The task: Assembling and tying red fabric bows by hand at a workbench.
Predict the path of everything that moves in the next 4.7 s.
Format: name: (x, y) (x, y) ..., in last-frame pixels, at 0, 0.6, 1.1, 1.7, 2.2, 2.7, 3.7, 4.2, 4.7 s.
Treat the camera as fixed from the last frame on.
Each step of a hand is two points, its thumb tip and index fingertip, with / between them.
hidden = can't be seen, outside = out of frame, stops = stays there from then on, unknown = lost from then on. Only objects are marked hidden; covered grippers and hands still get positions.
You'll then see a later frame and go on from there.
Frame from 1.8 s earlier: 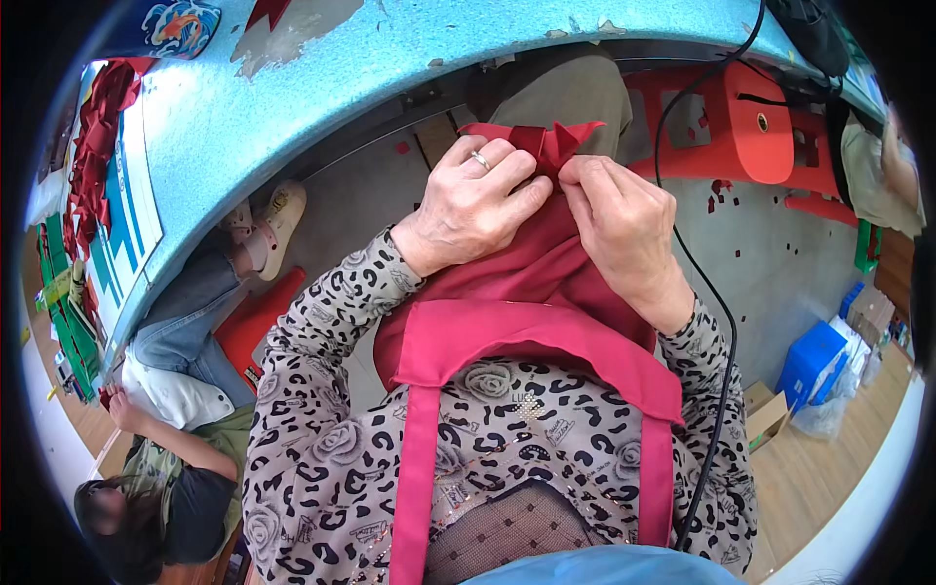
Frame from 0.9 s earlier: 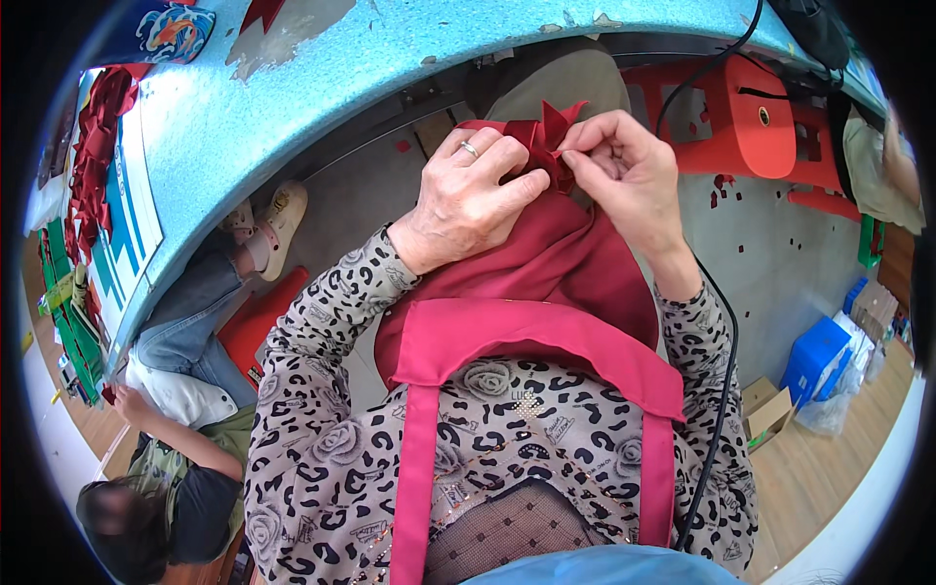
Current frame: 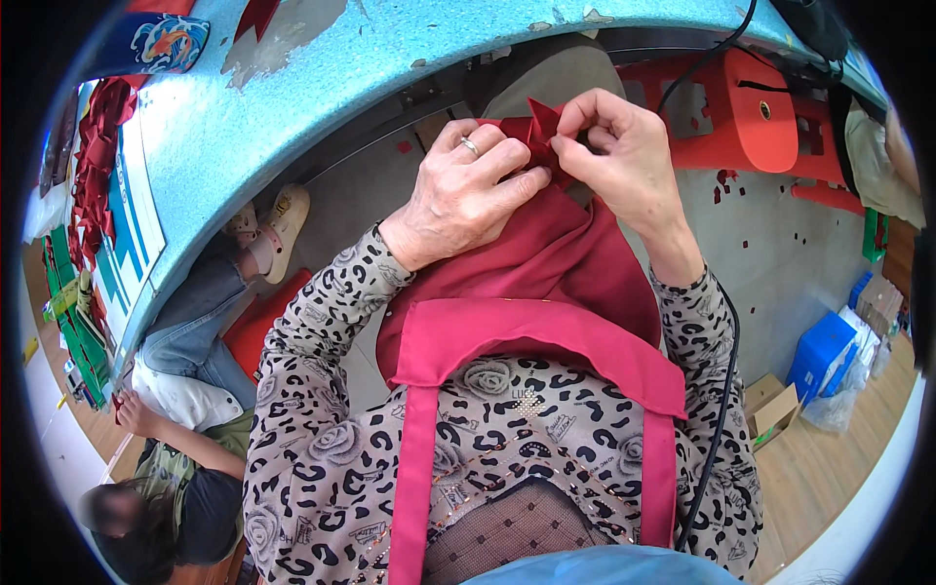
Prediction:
dark red velvet bow: (534, 140) (560, 136) (565, 146) (462, 157) (388, 196) (386, 194) (483, 151) (509, 157) (525, 153)
left hand: (515, 186)/(542, 172) (525, 170)/(562, 158) (513, 176)/(551, 152) (406, 174)/(404, 145) (337, 221)/(335, 194) (357, 212)/(355, 211) (433, 148)/(443, 125) (461, 137)/(461, 119) (479, 127)/(477, 103)
right hand: (562, 139)/(563, 128) (600, 148)/(605, 144) (628, 174)/(605, 151) (556, 166)/(501, 137) (461, 211)/(418, 210) (446, 211)/(412, 205) (553, 130)/(538, 126) (561, 140)/(560, 145) (570, 136)/(573, 142)

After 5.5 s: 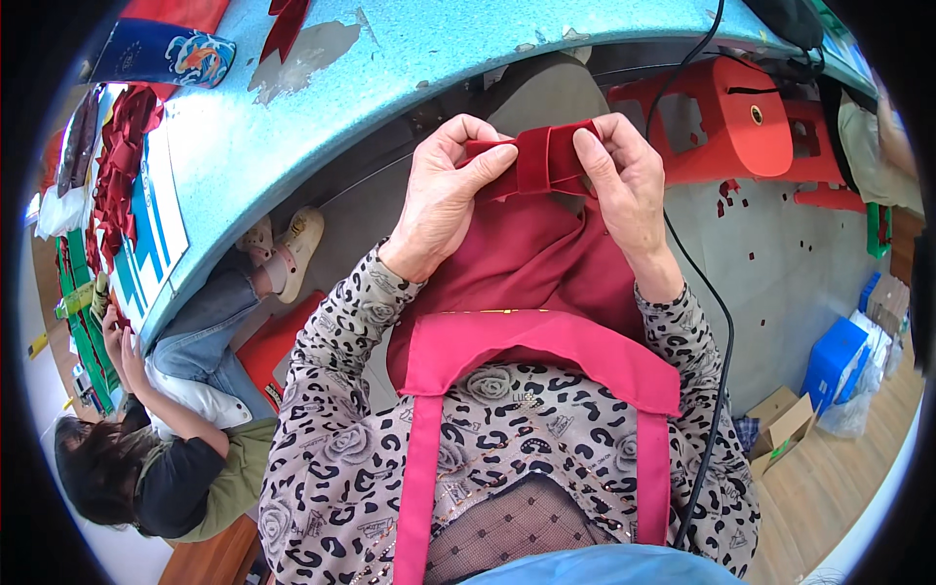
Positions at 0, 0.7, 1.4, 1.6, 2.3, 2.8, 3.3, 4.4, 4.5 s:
dark red velvet bow: (534, 159) (535, 156) (552, 46) (583, 52) (633, 93) (577, 79) (512, 105) (501, 132) (501, 130)
left hand: (513, 154)/(499, 144) (525, 159)/(525, 136) (527, 46)/(522, 35) (567, 49)/(553, 31) (609, 93)/(601, 76) (559, 78)/(537, 71) (491, 109)/(476, 101) (479, 125)/(472, 115) (477, 121)/(470, 110)
right hand: (577, 139)/(573, 144) (569, 131)/(565, 131) (708, 18)/(622, 34) (718, 33)/(647, 64) (701, 74)/(696, 82) (633, 79)/(623, 89) (560, 84)/(551, 64) (559, 120)/(547, 91) (558, 120)/(548, 91)

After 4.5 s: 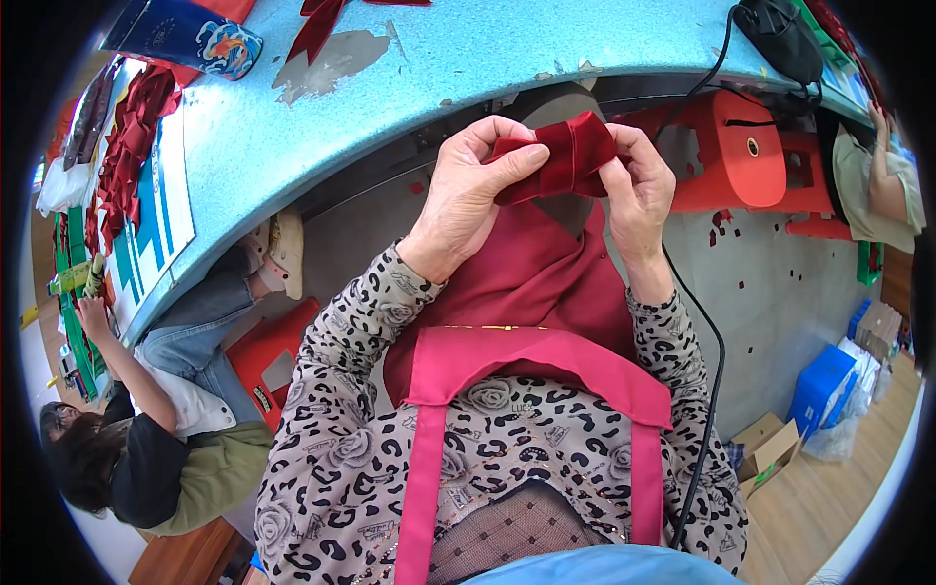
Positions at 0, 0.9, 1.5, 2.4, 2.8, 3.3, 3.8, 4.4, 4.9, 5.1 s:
dark red velvet bow: (556, 159) (573, 161) (549, 175) (546, 194) (558, 190) (541, 181) (562, 185) (604, 175) (588, 176) (584, 183)
left hand: (542, 150)/(534, 139) (554, 154)/(541, 132) (510, 174)/(491, 182) (499, 197)/(508, 161) (520, 214)/(529, 163) (503, 186)/(514, 164) (529, 185)/(535, 157) (584, 168)/(594, 140) (561, 179)/(565, 148) (562, 184)/(572, 157)
right hand: (600, 156)/(593, 130) (593, 150)/(601, 132) (571, 170)/(581, 161) (564, 181)/(575, 176) (576, 181)/(582, 173) (559, 174)/(557, 167) (572, 168)/(595, 167) (614, 174)/(637, 168) (607, 163)/(622, 157) (603, 173)/(621, 168)

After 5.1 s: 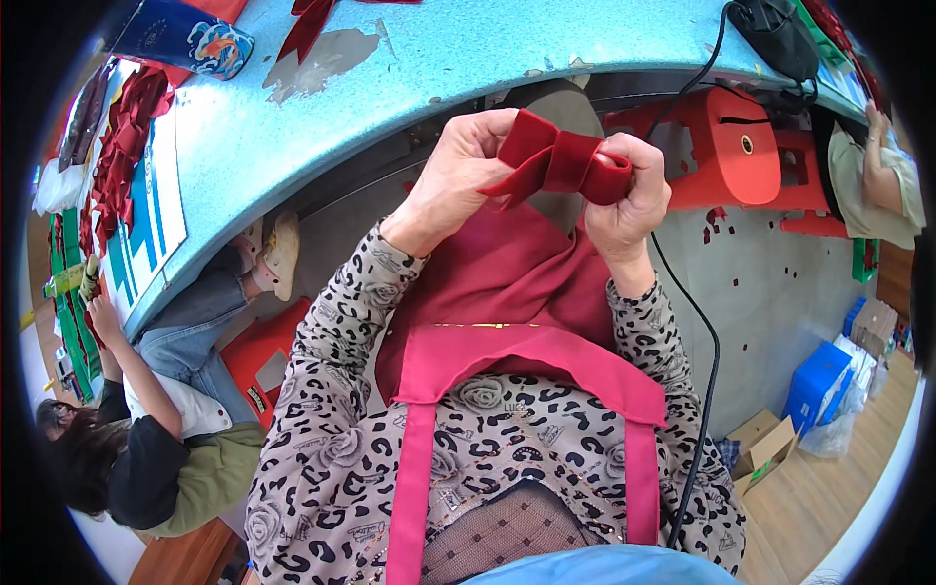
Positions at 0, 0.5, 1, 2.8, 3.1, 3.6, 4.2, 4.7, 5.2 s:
dark red velvet bow: (567, 162) (555, 139) (532, 147) (549, 150) (549, 122) (555, 147) (535, 142) (544, 168) (536, 180)
left hand: (545, 164)/(555, 137) (527, 136)/(535, 111) (507, 143)/(506, 105) (544, 143)/(565, 125) (540, 116)/(557, 106) (550, 129)/(563, 124) (503, 130)/(508, 109) (522, 154)/(525, 136) (531, 168)/(543, 148)
right hand: (587, 151)/(606, 145) (575, 132)/(590, 119) (558, 138)/(569, 126) (575, 145)/(573, 125) (570, 135)/(567, 114) (567, 164)/(563, 148) (561, 140)/(568, 125) (570, 159)/(585, 151) (564, 161)/(578, 154)

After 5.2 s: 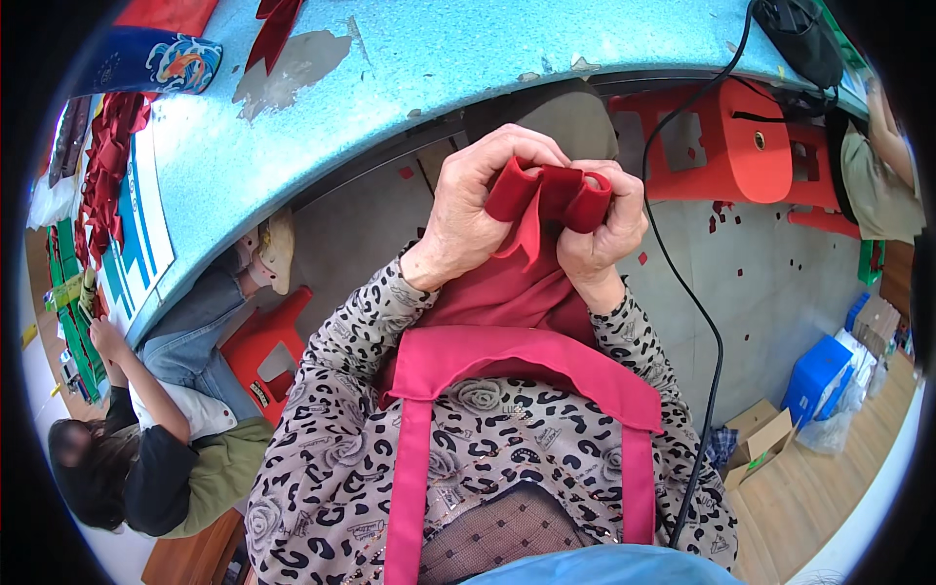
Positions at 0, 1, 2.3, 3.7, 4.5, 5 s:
dark red velvet bow: (553, 193) (563, 191) (549, 191) (529, 144) (540, 137) (592, 189)
left hand: (549, 181)/(562, 163) (547, 177)/(542, 163) (524, 176)/(518, 174) (497, 131)/(475, 112) (515, 130)/(503, 88) (580, 184)/(585, 161)
right hand: (580, 176)/(594, 169) (594, 185)/(593, 174) (572, 183)/(564, 173) (550, 134)/(556, 139) (566, 129)/(564, 136) (613, 179)/(616, 179)

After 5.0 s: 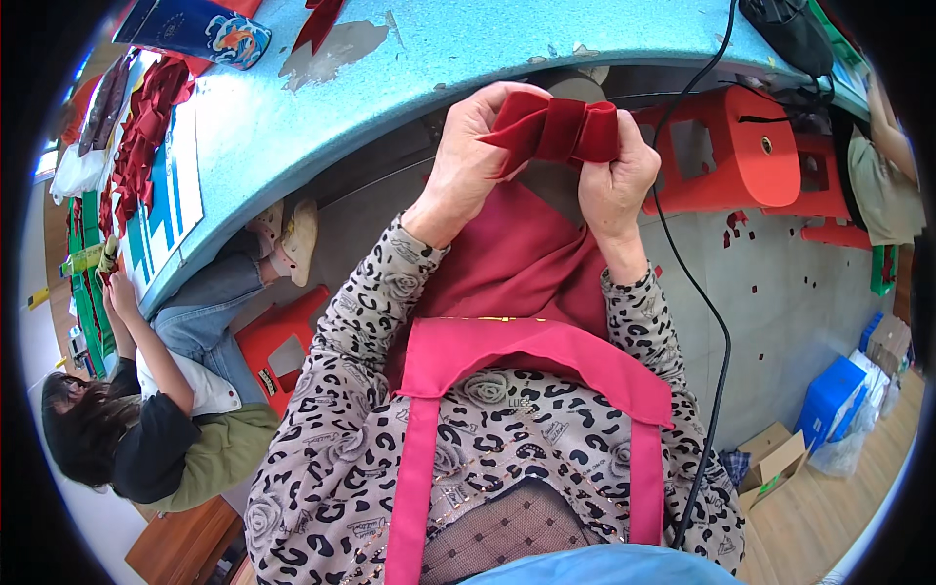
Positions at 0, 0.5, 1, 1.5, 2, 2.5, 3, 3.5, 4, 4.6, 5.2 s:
dark red velvet bow: (559, 129) (591, 137) (595, 118) (632, 100) (621, 87) (623, 84) (662, 104) (690, 104) (694, 128) (696, 104) (680, 104)
left hand: (540, 120)/(546, 100) (585, 134)/(598, 139) (584, 118)/(601, 105) (609, 108)/(606, 66) (564, 116)/(562, 89) (556, 98)/(582, 81) (534, 28)/(646, 59) (675, 79)/(680, 41) (650, 25)/(699, 89) (697, 61)/(703, 90) (698, 114)/(686, 119)
right hand: (582, 118)/(586, 120) (607, 136)/(627, 118) (626, 123)/(636, 103) (658, 89)/(644, 91) (655, 81)/(633, 71) (655, 79)/(635, 70) (681, 102)/(674, 99) (708, 103)/(690, 99) (710, 135)/(723, 115) (717, 133)/(727, 109) (693, 120)/(693, 109)

